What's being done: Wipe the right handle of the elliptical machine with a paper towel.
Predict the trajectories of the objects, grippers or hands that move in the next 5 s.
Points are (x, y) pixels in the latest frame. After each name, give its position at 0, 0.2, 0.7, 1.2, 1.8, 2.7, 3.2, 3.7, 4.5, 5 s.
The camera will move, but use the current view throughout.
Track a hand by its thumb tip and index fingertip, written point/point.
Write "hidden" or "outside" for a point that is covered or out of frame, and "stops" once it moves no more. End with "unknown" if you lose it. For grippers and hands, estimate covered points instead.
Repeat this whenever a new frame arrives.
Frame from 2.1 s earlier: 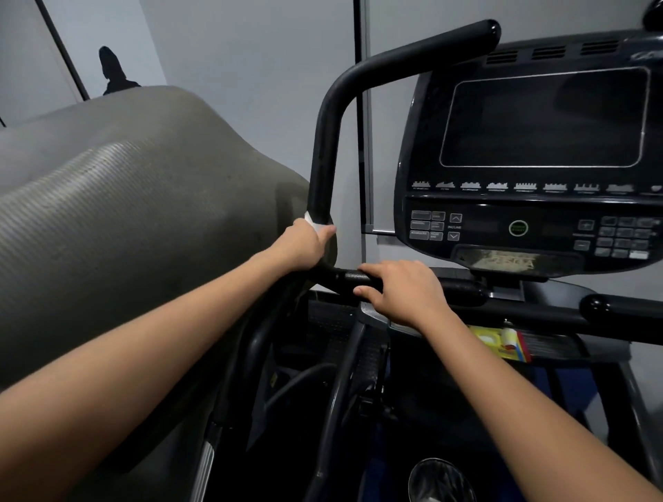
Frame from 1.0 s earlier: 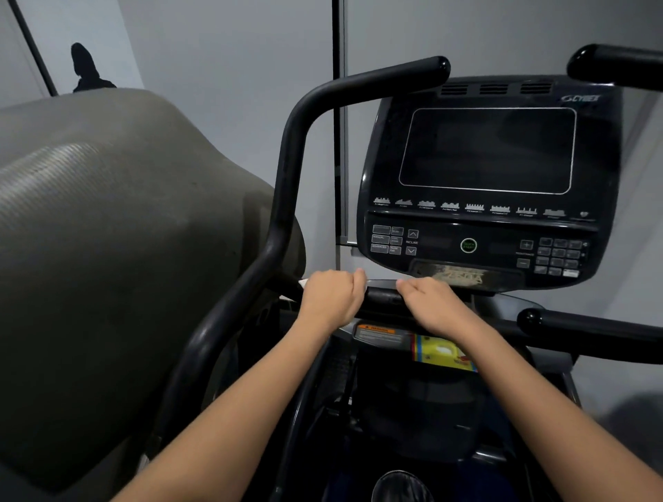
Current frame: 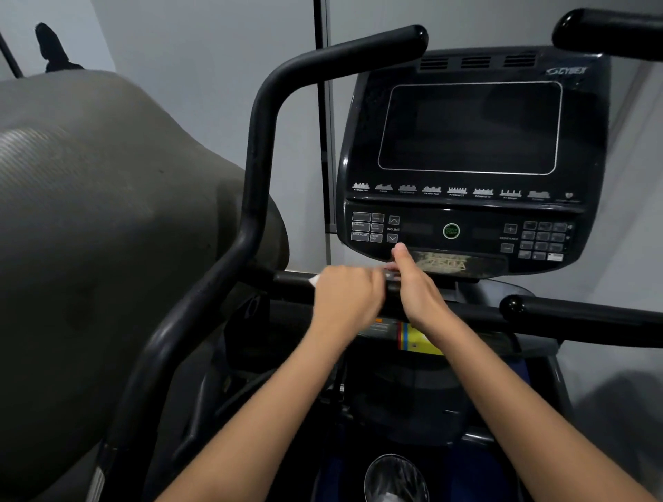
white paper towel: (315, 279) (385, 287) (391, 280) (382, 291) (368, 288) (348, 284) (351, 283) (368, 283) (229, 6) (363, 47)
left hand: (370, 274)/(364, 287) (377, 285)/(378, 287) (379, 282)/(373, 294) (375, 270)/(366, 293) (389, 264)/(372, 280) (340, 270)/(332, 288) (341, 268)/(334, 289) (361, 286)/(358, 287) outside/(234, 17) (345, 28)/(342, 51)
right hand: (396, 238)/(384, 247) (404, 237)/(383, 245) (408, 241)/(374, 248) (408, 239)/(377, 253) (496, 284)/(512, 313) (515, 281)/(528, 316) (519, 282)/(530, 315) (520, 281)/(531, 313) (418, 18)/(410, 14) (416, 22)/(400, 38)

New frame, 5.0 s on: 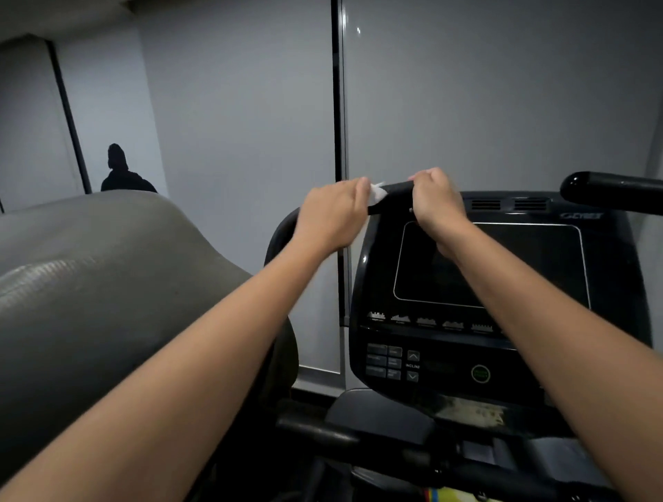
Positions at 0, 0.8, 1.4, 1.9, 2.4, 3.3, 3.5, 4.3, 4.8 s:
white paper towel: (376, 194) (352, 191) (352, 196) (353, 199) (377, 198) (283, 232) (313, 196) (286, 207) (326, 197)
left hand: (359, 181)/(356, 195) (334, 194)/(331, 214) (323, 197)/(320, 224) (341, 195)/(334, 207) (370, 195)/(361, 206) (274, 222)/(298, 250) (303, 191)/(310, 212) (279, 208)/(296, 231) (317, 196)/(326, 199)
right hand: (424, 175)/(410, 184) (429, 169)/(419, 196) (431, 171)/(422, 193) (430, 170)/(419, 194) (429, 171)/(417, 195) (357, 183)/(363, 198) (357, 184)/(361, 199) (359, 185)/(360, 200) (363, 175)/(374, 194)

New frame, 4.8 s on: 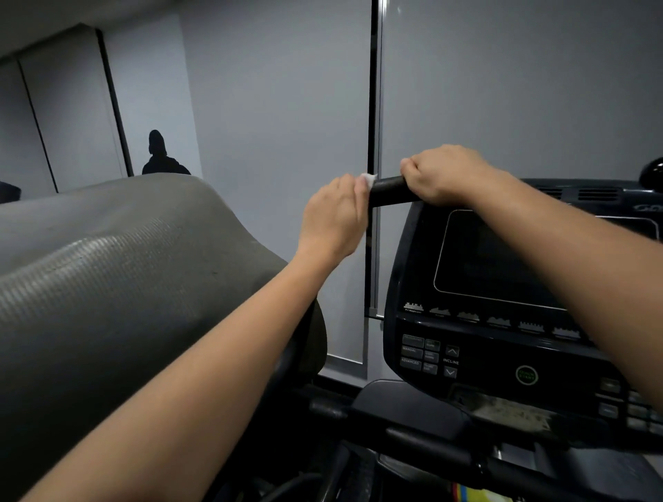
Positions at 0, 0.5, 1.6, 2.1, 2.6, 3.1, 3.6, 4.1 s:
white paper towel: (368, 181) (325, 204) (330, 229) (363, 176) (313, 285) (384, 196) hidden hidden
left hand: (360, 179)/(367, 184) (313, 201)/(332, 226) (314, 211)/(335, 229) (352, 168)/(368, 183) (289, 257)/(319, 286) (370, 215)/(366, 177) (317, 307)/(318, 289) (330, 277)/(318, 270)
right hand: (409, 158)/(418, 179) (410, 155)/(422, 175) (414, 150)/(429, 172) (419, 147)/(433, 175) (417, 147)/(431, 169) stops

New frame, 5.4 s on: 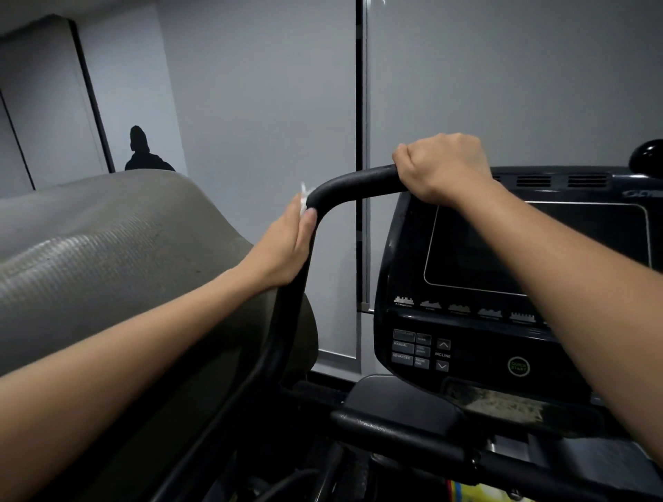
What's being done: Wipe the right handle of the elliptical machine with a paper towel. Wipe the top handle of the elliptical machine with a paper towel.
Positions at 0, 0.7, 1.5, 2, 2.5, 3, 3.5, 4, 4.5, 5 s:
white paper towel: (304, 199) (334, 193) (353, 173) (332, 188) (312, 202) (329, 205) (504, 211) outside outside outside
left hand: (312, 212)/(313, 204) (322, 178)/(325, 208) (345, 170)/(338, 193) (326, 175)/(325, 192) (323, 211)/(313, 200) (318, 189)/(342, 205) (478, 191)/(514, 195) (641, 192)/(642, 182) outside/(646, 133) (649, 123)/(647, 166)
right hand: (402, 137)/(418, 161) (434, 133)/(436, 168) (437, 132)/(438, 169) (429, 137)/(435, 165) (436, 135)/(435, 164) (425, 156)/(419, 158) (533, 202)/(528, 205) outside outside outside

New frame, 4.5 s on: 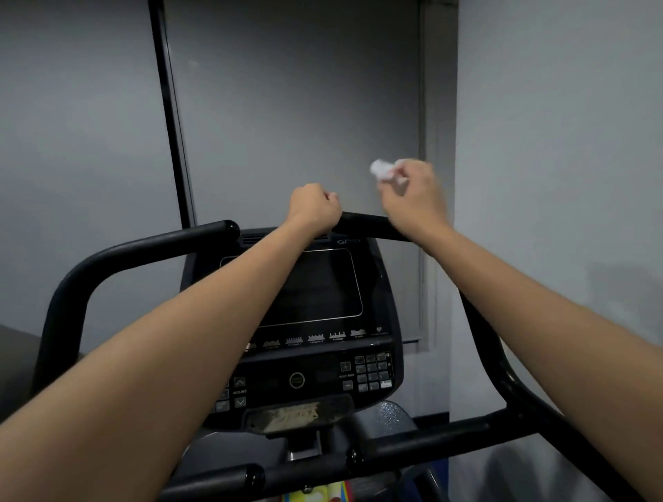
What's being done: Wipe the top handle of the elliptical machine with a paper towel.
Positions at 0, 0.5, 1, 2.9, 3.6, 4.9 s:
white paper towel: (384, 170) (369, 225) (369, 228) (381, 227) (381, 224) (442, 242)
left hand: (328, 192)/(329, 208) (333, 201)/(337, 227) (339, 202)/(341, 219) (339, 202)/(334, 215) (340, 201)/(332, 215) (370, 203)/(356, 224)
right hand: (386, 177)/(390, 178) (388, 206)/(382, 197) (374, 198)/(372, 200) (386, 219)/(393, 223) (385, 210)/(394, 220) (452, 225)/(443, 234)

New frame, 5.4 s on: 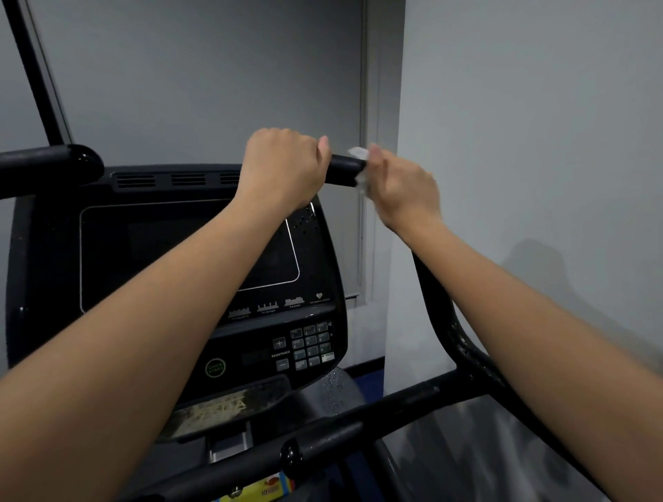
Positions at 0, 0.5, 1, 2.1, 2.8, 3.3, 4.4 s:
white paper towel: (362, 170) (422, 260) (415, 208) (434, 296) (414, 219) (422, 251) (375, 171)
right hand: (378, 146)/(363, 160) (442, 228)/(415, 267) (396, 204)/(419, 217) (414, 298)/(440, 313) (396, 226)/(415, 235) (403, 252)/(425, 251) (364, 190)/(374, 174)

